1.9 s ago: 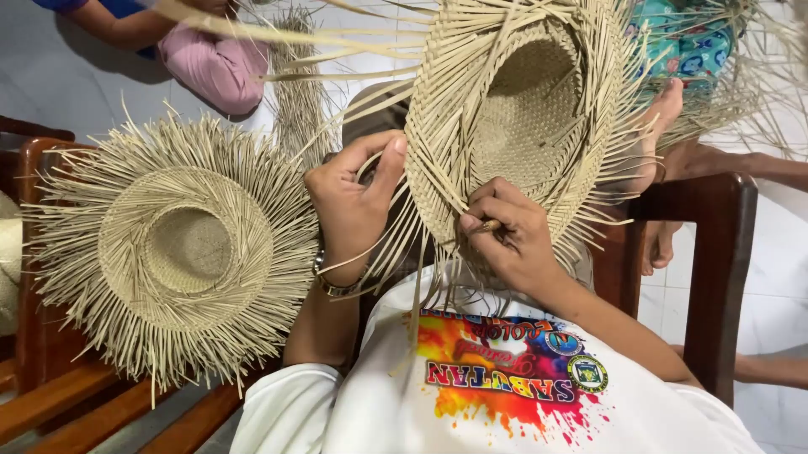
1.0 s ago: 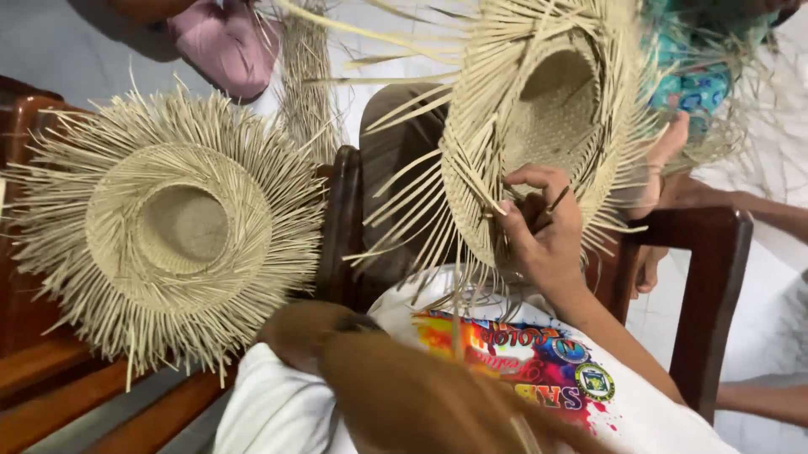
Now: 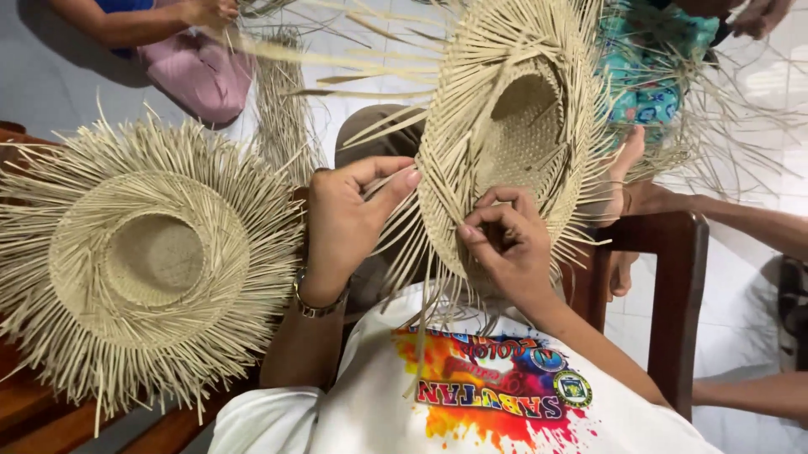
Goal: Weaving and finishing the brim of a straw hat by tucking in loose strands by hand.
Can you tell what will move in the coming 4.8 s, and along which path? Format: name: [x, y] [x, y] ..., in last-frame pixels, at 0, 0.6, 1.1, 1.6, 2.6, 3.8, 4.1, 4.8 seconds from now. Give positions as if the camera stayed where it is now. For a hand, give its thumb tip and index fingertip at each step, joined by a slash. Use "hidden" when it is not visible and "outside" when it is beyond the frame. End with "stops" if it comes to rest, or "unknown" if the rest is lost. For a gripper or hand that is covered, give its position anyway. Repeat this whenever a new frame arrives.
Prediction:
partly woven straw hat with long loose strands: [511, 136] [515, 139] [510, 139] [517, 140] [522, 137] [527, 141] [529, 141] [534, 140]
thin metal weaving tool with wooden handle: [500, 235] [485, 242] [492, 210] [464, 208] [467, 209] [477, 221] [481, 222] [489, 217]
left hand: [413, 177]/[414, 167] [409, 165]/[412, 160] [417, 182]/[421, 174] [419, 188]/[420, 177] [430, 184]/[431, 174] [428, 190]/[427, 168] [429, 194]/[428, 170] [440, 185]/[436, 164]
right hand: [462, 225]/[468, 221] [457, 235]/[462, 230] [504, 215]/[484, 178] [494, 232]/[476, 209] [485, 233]/[476, 209] [502, 243]/[488, 222] [513, 242]/[491, 220] [525, 243]/[503, 218]

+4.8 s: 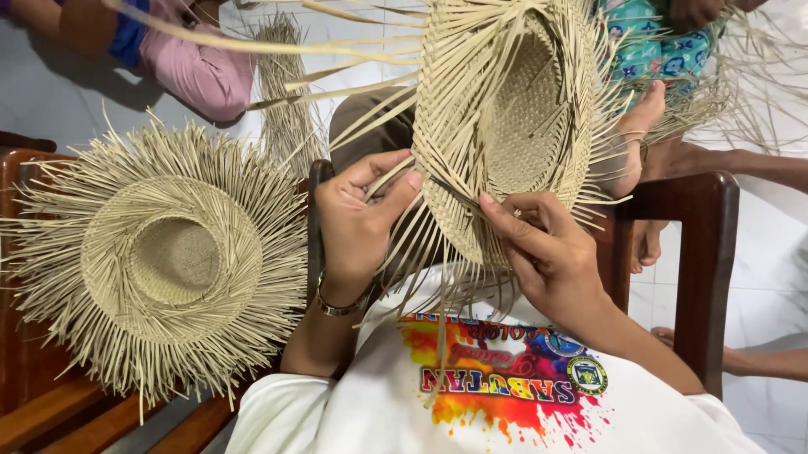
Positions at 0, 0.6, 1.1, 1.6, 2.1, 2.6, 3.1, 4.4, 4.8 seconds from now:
thin metal weaving tool with wooden handle: [470, 202] [464, 194] [459, 196] [467, 197] [462, 201] [457, 198] [452, 194] [448, 187] [448, 189]
left hand: [414, 172]/[409, 150] [417, 173]/[409, 149] [418, 175]/[413, 155] [416, 180]/[420, 164] [418, 188]/[417, 168] [406, 169]/[419, 171] [389, 234]/[414, 219] [409, 161]/[393, 136] [406, 164]/[390, 137]
right hand: [511, 227]/[482, 203] [506, 217]/[479, 195] [488, 215]/[469, 196] [506, 224]/[477, 202] [492, 221]/[470, 205] [483, 216]/[466, 197] [477, 216]/[466, 194] [476, 210]/[461, 188] [475, 213]/[461, 188]

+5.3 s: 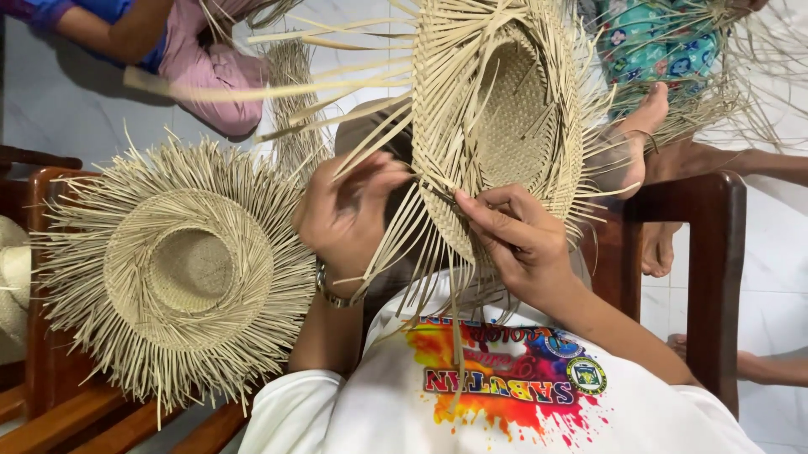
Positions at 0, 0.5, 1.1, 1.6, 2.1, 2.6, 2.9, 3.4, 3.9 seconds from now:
partly woven straw hat with long loose strands: [500, 116] [501, 120] [504, 123] [485, 116] [491, 121] [487, 117] [480, 119] [464, 113] [467, 116]
thin metal weaving tool with wooden handle: [449, 194] [452, 203] [472, 227] [486, 226] [482, 229] [481, 226] [485, 224] [528, 224] [471, 218]
left hand: [396, 171]/[370, 161] [420, 189]/[421, 187] [426, 199]/[429, 202] [409, 195]/[406, 184] [413, 191]/[408, 180] [400, 186]/[399, 178] [392, 187]/[390, 179] [389, 196]/[390, 182] [398, 205]/[402, 190]
right hand: [477, 217]/[459, 195] [477, 223]/[463, 205] [498, 245]/[482, 221] [520, 250]/[495, 234] [512, 247]/[487, 233] [502, 249]/[474, 202] [509, 250]/[496, 222] [557, 248]/[534, 226] [495, 243]/[476, 218]

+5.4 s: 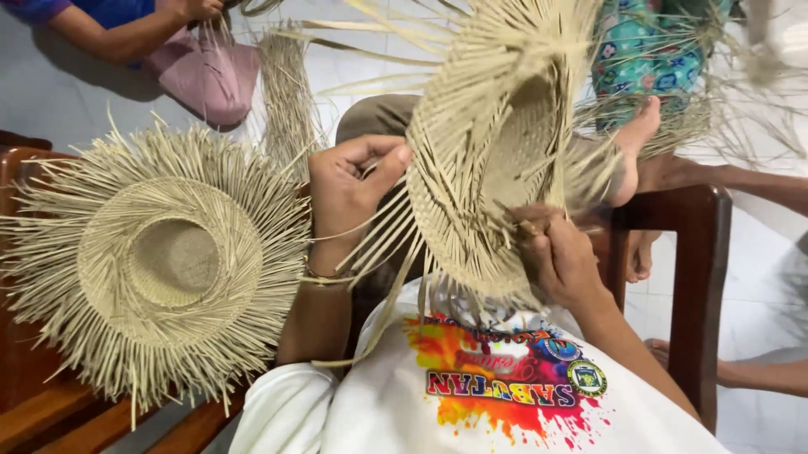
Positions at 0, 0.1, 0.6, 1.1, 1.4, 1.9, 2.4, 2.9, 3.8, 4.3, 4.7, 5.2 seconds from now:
partly woven straw hat with long loose strands: [500, 139] [500, 153] [497, 159] [489, 149] [486, 150] [486, 150] [487, 147] [487, 142] [493, 144] stops
thin metal weaving tool with wooden handle: [513, 219] [512, 229] [501, 220] [490, 210] [453, 199] [449, 208] [455, 218] [452, 215] [447, 212] [433, 208] [443, 209] [444, 206]
left hand: [407, 148]/[409, 141] [413, 156]/[413, 144] [403, 149]/[406, 140] [392, 199]/[395, 191] [386, 203]/[371, 148] [400, 199]/[407, 195] [402, 197]/[412, 198] [402, 197]/[409, 203] [406, 194]/[407, 211] [403, 177]/[413, 181] [399, 189]/[415, 183] [411, 182]/[423, 188]
right hand: [538, 237]/[529, 236] [536, 249]/[525, 247] [482, 232]/[480, 226] [496, 222]/[489, 198] [467, 219]/[452, 201] [480, 230]/[457, 212] [488, 243]/[470, 222] [491, 240]/[473, 219] [466, 234]/[456, 211] [464, 237]/[439, 209] [475, 245]/[454, 210] [473, 244]/[456, 208]

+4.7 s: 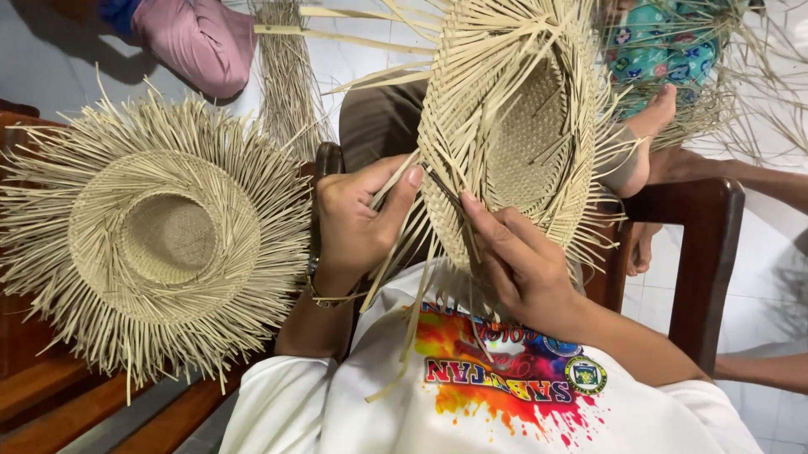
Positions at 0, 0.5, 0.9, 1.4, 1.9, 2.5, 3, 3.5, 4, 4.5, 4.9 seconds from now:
left hand: [410, 173]/[428, 168] [423, 166]/[436, 174] [415, 170]/[433, 162] [414, 165]/[428, 168] [411, 169]/[428, 172] [414, 192]/[424, 161] [399, 168]/[419, 187] [410, 170]/[407, 173] [416, 158]/[406, 162] stops
right hand: [485, 236]/[467, 198] [484, 234]/[469, 196] [491, 239]/[470, 201] [481, 228]/[461, 200] [486, 233]/[465, 208] [485, 222]/[467, 194] [474, 227]/[456, 200] [466, 223]/[442, 199] stops

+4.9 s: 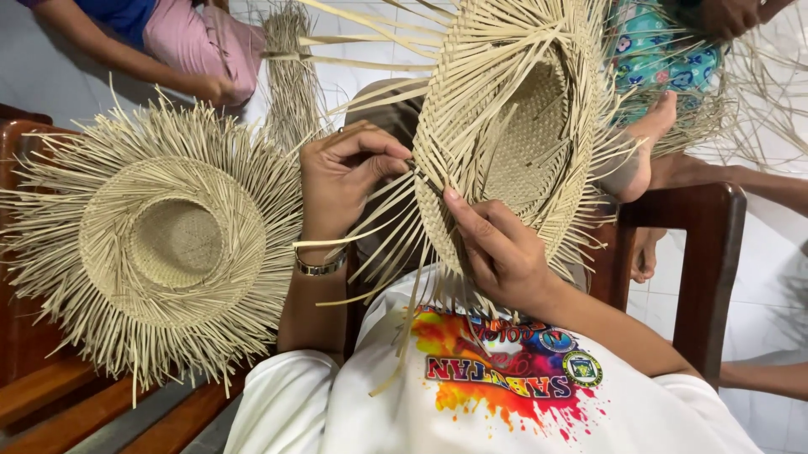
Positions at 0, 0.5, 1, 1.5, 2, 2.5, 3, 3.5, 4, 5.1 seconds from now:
thin metal weaving tool with wooden handle: [438, 189] [448, 187] [448, 197] [468, 221] [475, 228] [476, 247] [483, 252] [498, 227] hidden [442, 194]
left hand: [409, 156]/[404, 157] [362, 143]/[373, 174] [423, 169]/[430, 167] [427, 175]/[436, 183] [434, 177]/[435, 163] [415, 167]/[414, 150] [402, 168]/[409, 163] [409, 164]/[415, 161] [419, 174]/[417, 169] [415, 169]/[423, 167]
right hand: [464, 222]/[439, 196] [472, 220]/[450, 190] [472, 224]/[456, 208] [483, 242]/[464, 214] [492, 255]/[473, 223] [501, 267]/[480, 241] [492, 266]/[477, 239] [504, 251]/[501, 220] [503, 216]/[517, 176] [464, 231]/[447, 208]

